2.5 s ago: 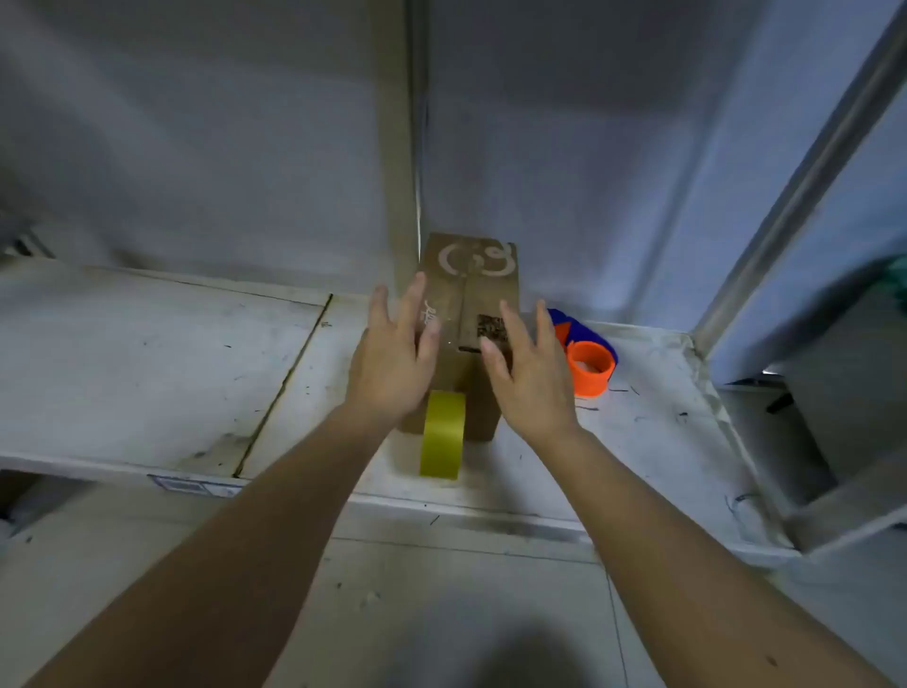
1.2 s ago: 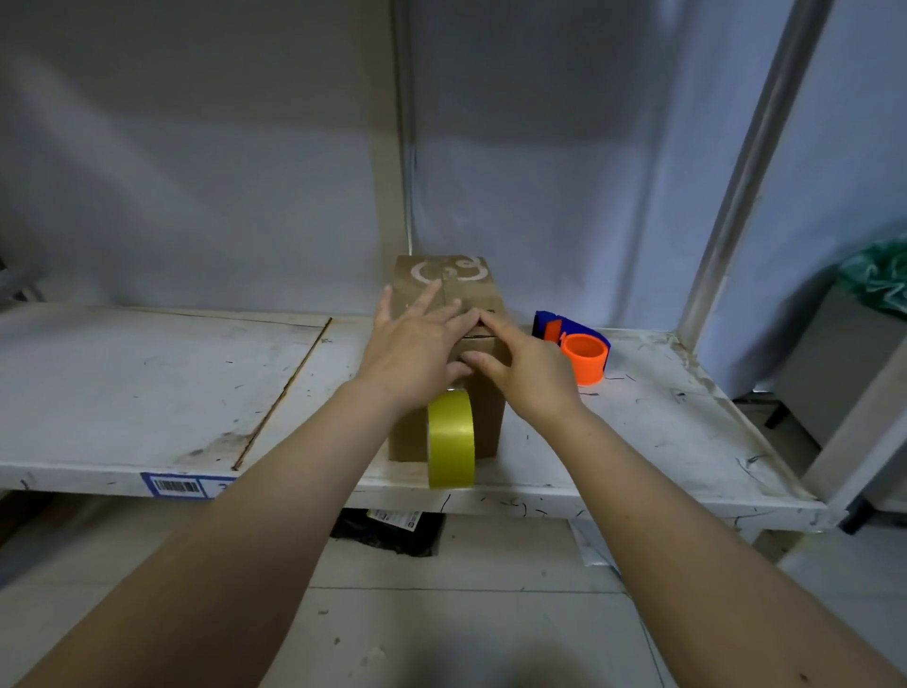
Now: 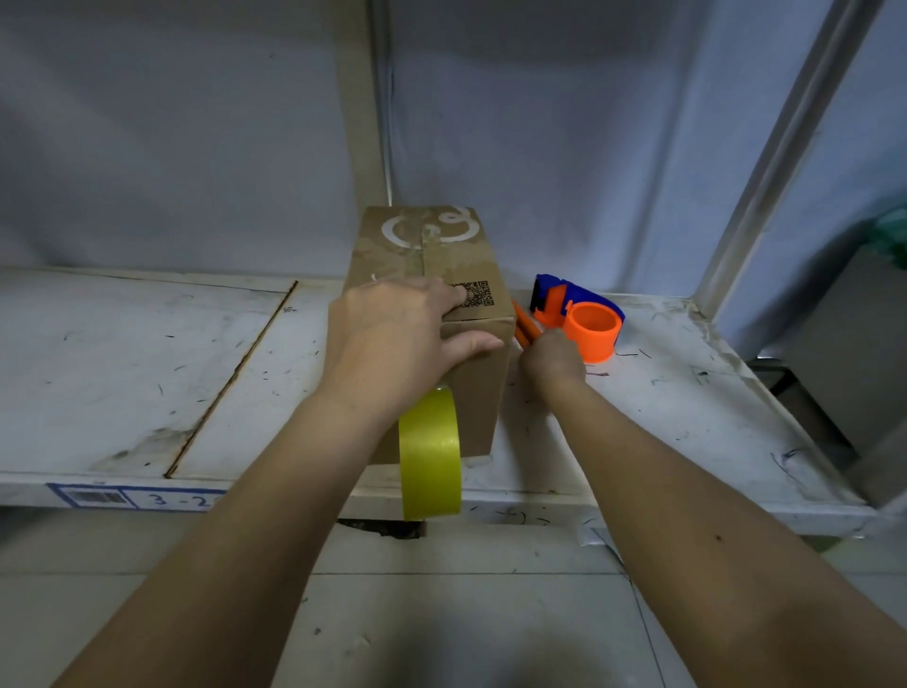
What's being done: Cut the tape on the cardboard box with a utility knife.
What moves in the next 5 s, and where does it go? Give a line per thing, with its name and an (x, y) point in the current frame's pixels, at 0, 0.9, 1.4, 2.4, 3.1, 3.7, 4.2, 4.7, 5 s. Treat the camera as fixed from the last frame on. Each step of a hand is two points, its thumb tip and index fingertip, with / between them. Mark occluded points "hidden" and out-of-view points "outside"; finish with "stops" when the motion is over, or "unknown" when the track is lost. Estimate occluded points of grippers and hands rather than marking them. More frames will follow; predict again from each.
yellow tape roll: (429, 454) (434, 417) (436, 420) (440, 426) (440, 426) (439, 428) (439, 429) (446, 449) (450, 459)
orange utility knife: (527, 329) (560, 311) (473, 286) (459, 288) (503, 362) (507, 377) (532, 384) (640, 333) (569, 402)
left hand: (503, 332)/(465, 274) (385, 357)/(360, 357) (449, 385)/(437, 388) (458, 393)/(455, 394) (456, 395)/(446, 393) (455, 396)/(445, 393) (452, 396)/(442, 391) (471, 405)/(471, 403) (479, 417)/(473, 408)
right hand: (528, 351)/(540, 341) (562, 321)/(547, 320) (494, 305)/(505, 318) (481, 297)/(495, 305) (533, 353)/(527, 337) (521, 363)/(542, 333) (553, 365)/(578, 337) (642, 307)/(612, 361) (576, 388)/(569, 413)

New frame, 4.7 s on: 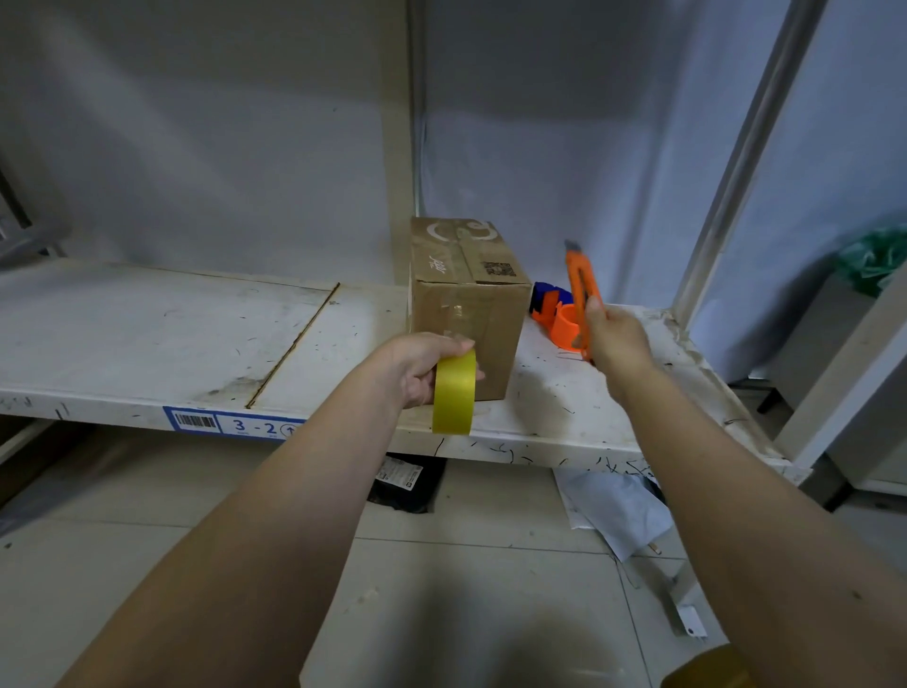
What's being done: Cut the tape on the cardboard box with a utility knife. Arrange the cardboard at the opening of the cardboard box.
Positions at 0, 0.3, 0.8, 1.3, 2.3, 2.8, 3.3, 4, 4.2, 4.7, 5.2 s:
yellow tape roll: (453, 393) (458, 401) (417, 426) (312, 383) (322, 370) (322, 370) (322, 370) (322, 370) (322, 370) (322, 370) (310, 383)
orange utility knife: (584, 298) (548, 361) (548, 381) (538, 390) stops
brown cardboard box: (466, 306) (466, 306) (466, 306) (466, 306) (459, 297) (458, 297) (457, 296) (443, 268) (438, 262) (440, 275) (440, 275)
left hand: (473, 352)/(472, 351) (478, 364)/(475, 363) (452, 391)/(443, 393) (363, 389)/(353, 368) (464, 315)/(445, 269) (459, 337)/(445, 268) (454, 280)/(447, 283) (441, 297)/(425, 249) (439, 288)/(425, 244) (410, 301)/(382, 255) (347, 386)/(334, 342)
right hand: (595, 288)/(575, 328) (556, 361)/(551, 380) (569, 368)/(587, 378) (540, 287)/(536, 278) (474, 311)/(499, 277) (457, 311)/(501, 280) (486, 281)/(503, 288) (471, 302)/(493, 256) (469, 293)/(492, 249) (481, 303)/(514, 249) (485, 332)/(486, 316)

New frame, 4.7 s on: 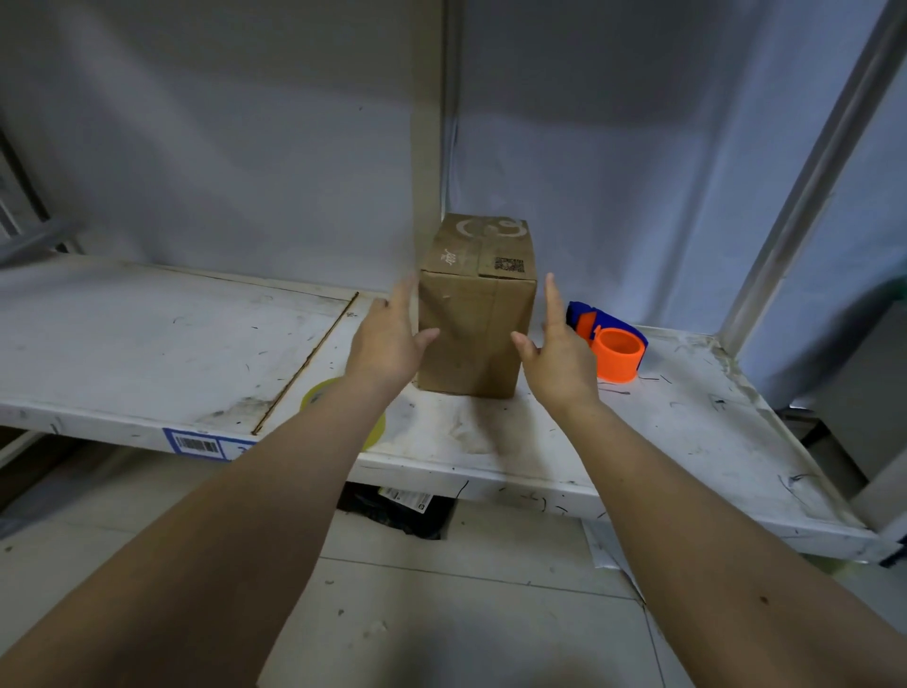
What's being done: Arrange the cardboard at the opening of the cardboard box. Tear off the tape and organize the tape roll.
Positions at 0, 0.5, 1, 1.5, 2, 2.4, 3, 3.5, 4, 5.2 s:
yellow tape roll: (340, 411) (323, 418) (433, 413) (477, 415) (484, 421) (477, 428) (470, 446) (487, 425) (481, 430) (497, 406)
left hand: (437, 325)/(408, 273) (363, 418)/(351, 366) (427, 394)/(393, 353) (472, 396)/(438, 350) (471, 338)/(458, 293) (462, 327)/(456, 291) (468, 304)/(448, 260) (473, 334)/(459, 302) (466, 328)/(456, 291) (473, 313)/(475, 312)
right hand: (517, 330)/(558, 271) (522, 366)/(523, 346) (494, 365)/(483, 369) (505, 353)/(507, 363) (494, 336)/(493, 343) (497, 330)/(498, 342) (501, 323)/(507, 328) (505, 323)/(512, 319) (498, 338)/(489, 320) (497, 319)/(501, 328)

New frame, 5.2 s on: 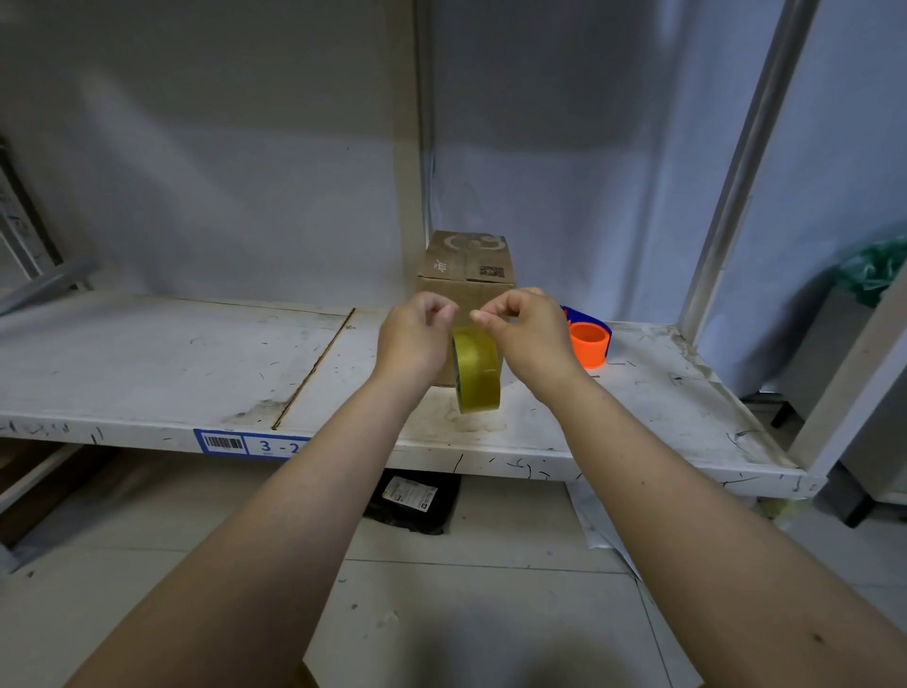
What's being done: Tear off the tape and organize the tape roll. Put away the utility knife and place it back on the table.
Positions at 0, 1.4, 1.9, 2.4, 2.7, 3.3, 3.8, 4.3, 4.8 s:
yellow tape roll: (476, 369) (597, 353) (648, 338) (628, 344) (635, 347) stops
orange utility knife: (568, 421) (568, 421) (568, 421) (568, 421) (567, 410) (562, 371) (568, 361) (562, 364) (537, 335)
left hand: (454, 302)/(456, 303) (557, 364)/(563, 338) (610, 366)/(628, 354) (578, 361)/(588, 347) (544, 371)/(548, 367) (551, 369)/(549, 362) (555, 357)/(572, 349) (550, 356)/(568, 348) (531, 362)/(541, 367)
right hand: (474, 306)/(477, 315) (611, 359)/(604, 354) (661, 352)/(648, 345) (643, 350)/(637, 340) (561, 379)/(588, 401) (568, 362)/(558, 385) (569, 360)/(558, 364) (559, 360)/(548, 365) (535, 348)/(543, 336)

